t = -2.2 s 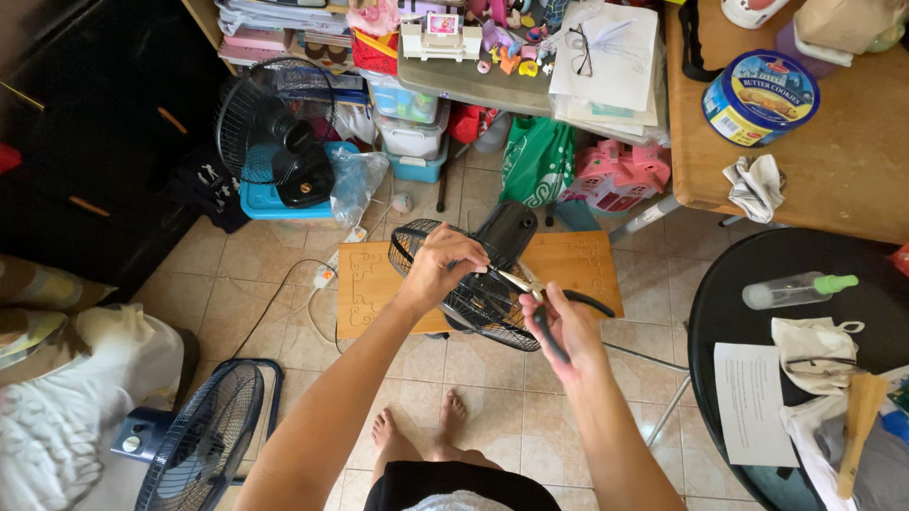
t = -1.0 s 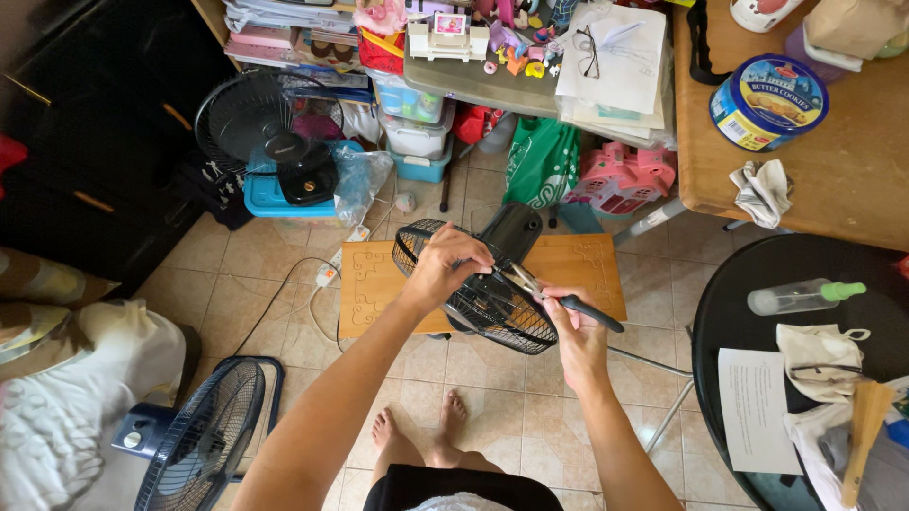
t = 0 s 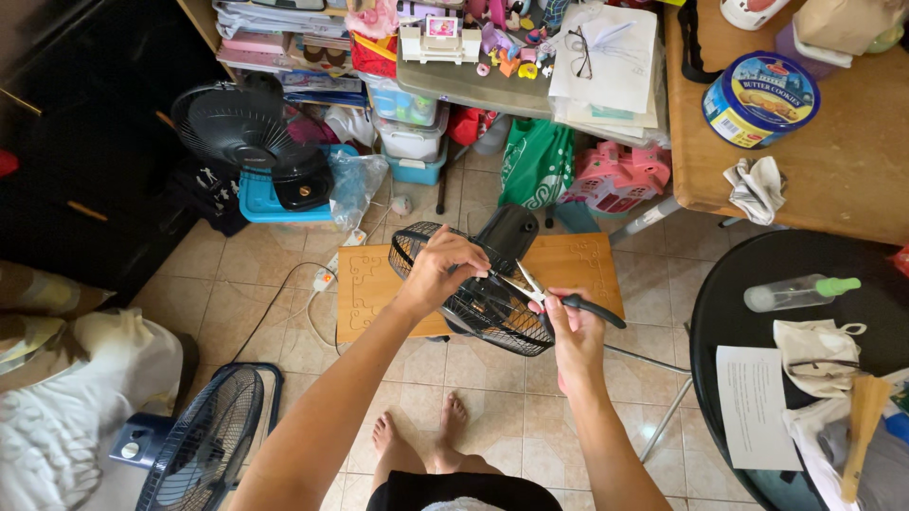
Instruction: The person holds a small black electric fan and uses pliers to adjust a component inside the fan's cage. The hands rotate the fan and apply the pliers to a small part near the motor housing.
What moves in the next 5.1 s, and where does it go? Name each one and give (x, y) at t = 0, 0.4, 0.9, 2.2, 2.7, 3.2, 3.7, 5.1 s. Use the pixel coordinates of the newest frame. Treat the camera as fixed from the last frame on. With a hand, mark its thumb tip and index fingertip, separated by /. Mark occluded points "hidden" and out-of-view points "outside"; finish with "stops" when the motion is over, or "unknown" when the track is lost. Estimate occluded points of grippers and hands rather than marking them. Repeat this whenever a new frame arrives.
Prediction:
right hand: (548, 298)/(548, 293) (549, 298)/(547, 293) (548, 296)/(533, 303) (536, 320)/(537, 315) (554, 292)/(541, 301) (548, 305)/(548, 298) stops

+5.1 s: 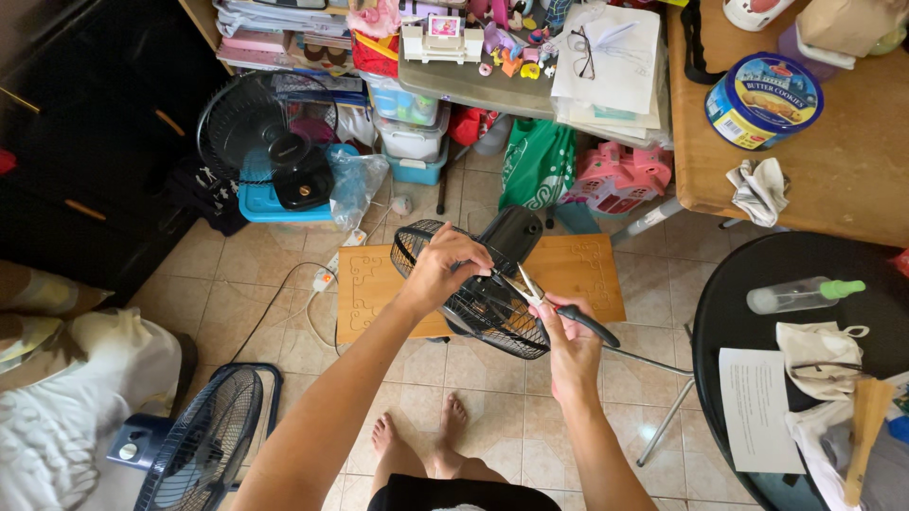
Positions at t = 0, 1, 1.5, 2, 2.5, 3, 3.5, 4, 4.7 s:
right hand: (543, 307)/(546, 298) (553, 290)/(545, 300) (539, 310)/(545, 300) (538, 311)/(545, 301) (539, 304)/(540, 303) (549, 303)/(546, 295) (534, 308)/(538, 298) (537, 309)/(541, 297) (541, 303)/(543, 292)

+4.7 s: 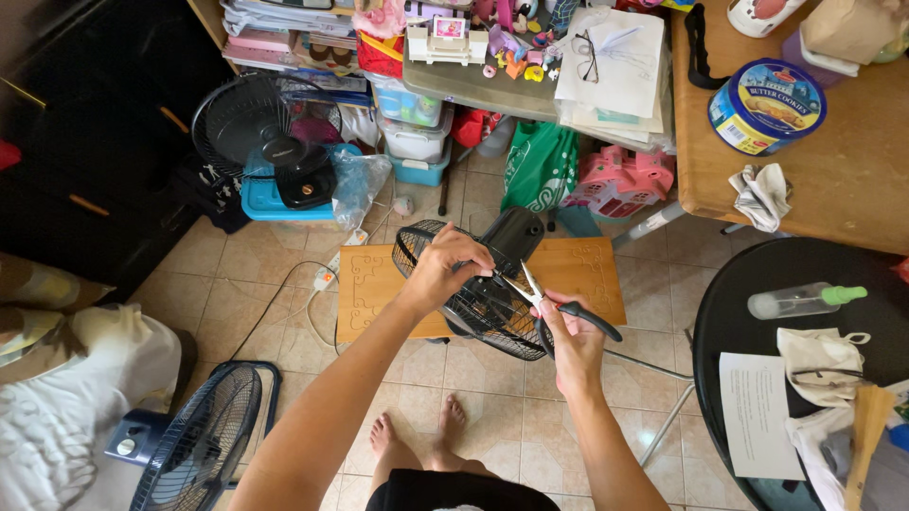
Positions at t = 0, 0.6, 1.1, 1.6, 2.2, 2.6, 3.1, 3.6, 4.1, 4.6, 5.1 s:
right hand: (543, 304)/(545, 293) (552, 300)/(546, 298) (530, 317)/(535, 302) (538, 309)/(542, 298) (540, 313)/(545, 300) (543, 310)/(544, 296) (540, 310)/(542, 295) (552, 293)/(545, 302) (532, 318)/(538, 312) (525, 319)/(531, 310) (541, 310)/(540, 308)

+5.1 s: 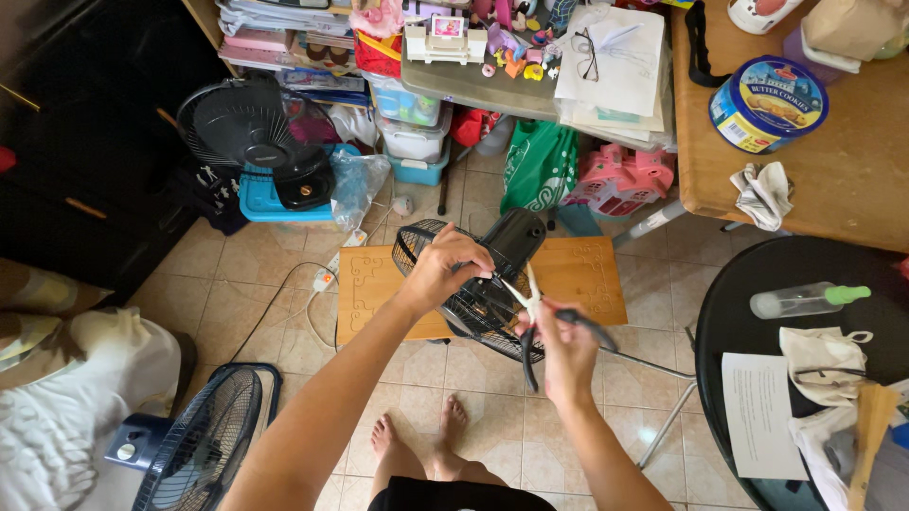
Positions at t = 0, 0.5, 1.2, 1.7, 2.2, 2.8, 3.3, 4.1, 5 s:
right hand: (541, 310)/(541, 309) (541, 316)/(546, 309) (527, 320)/(529, 312) (534, 323)/(529, 312) (551, 295)/(543, 302) (525, 327)/(536, 319) (527, 322)/(538, 316) (538, 314)/(542, 305) (552, 299)/(542, 307)

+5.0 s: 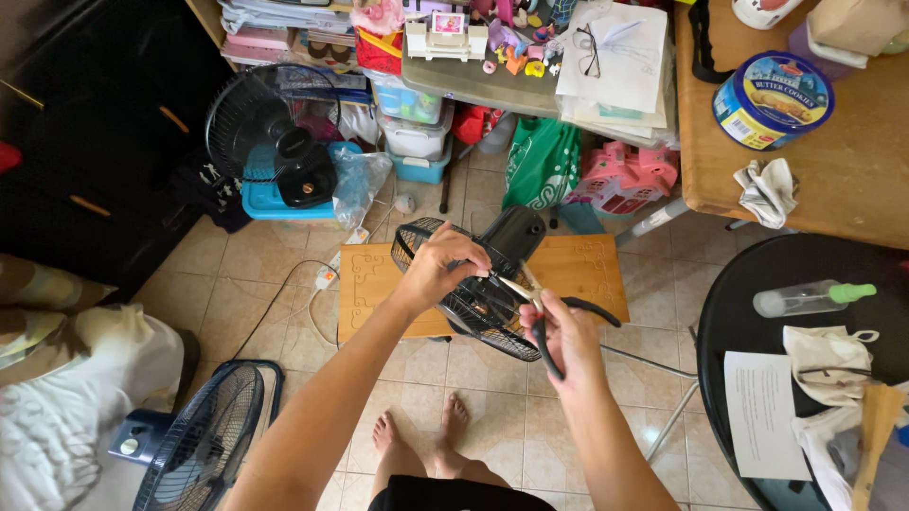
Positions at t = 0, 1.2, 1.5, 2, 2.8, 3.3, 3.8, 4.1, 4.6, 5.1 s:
black-handled needle-nose pliers: (540, 301) (533, 316) (536, 308) (547, 310) (541, 316) (554, 308) (531, 319) (540, 323) (540, 319) (541, 314)
right hand: (551, 296)/(541, 305) (521, 318)/(532, 312) (538, 310)/(541, 306) (542, 315)/(546, 306) (531, 314)/(539, 308) (559, 308)/(555, 309) (523, 324)/(529, 318) (528, 322)/(538, 316) (535, 321)/(541, 314) (552, 309)/(541, 315)

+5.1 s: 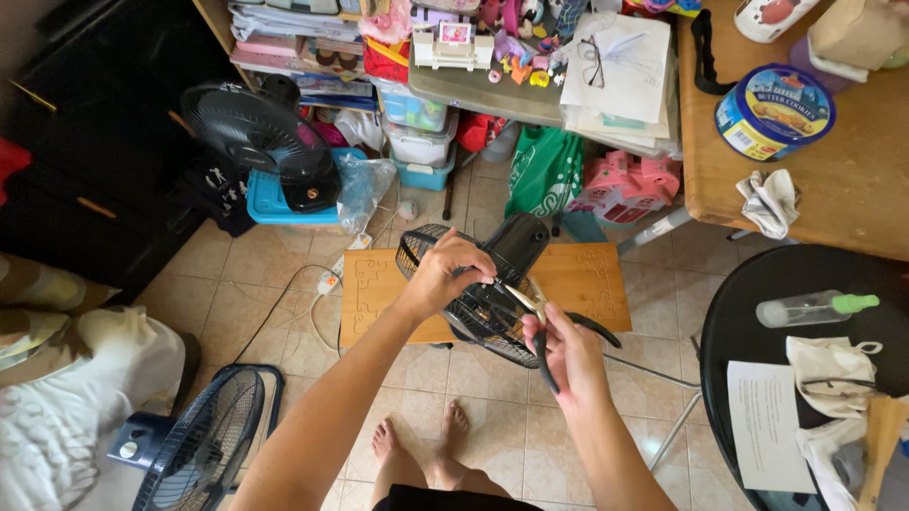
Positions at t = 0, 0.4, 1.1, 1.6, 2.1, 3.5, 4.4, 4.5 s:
right hand: (555, 309)/(545, 314) (533, 330)/(542, 324) (537, 324)/(545, 318) (537, 321)/(541, 315) (549, 308)/(540, 314) (540, 317)/(544, 310) (537, 326)/(544, 320) (531, 329)/(539, 321)

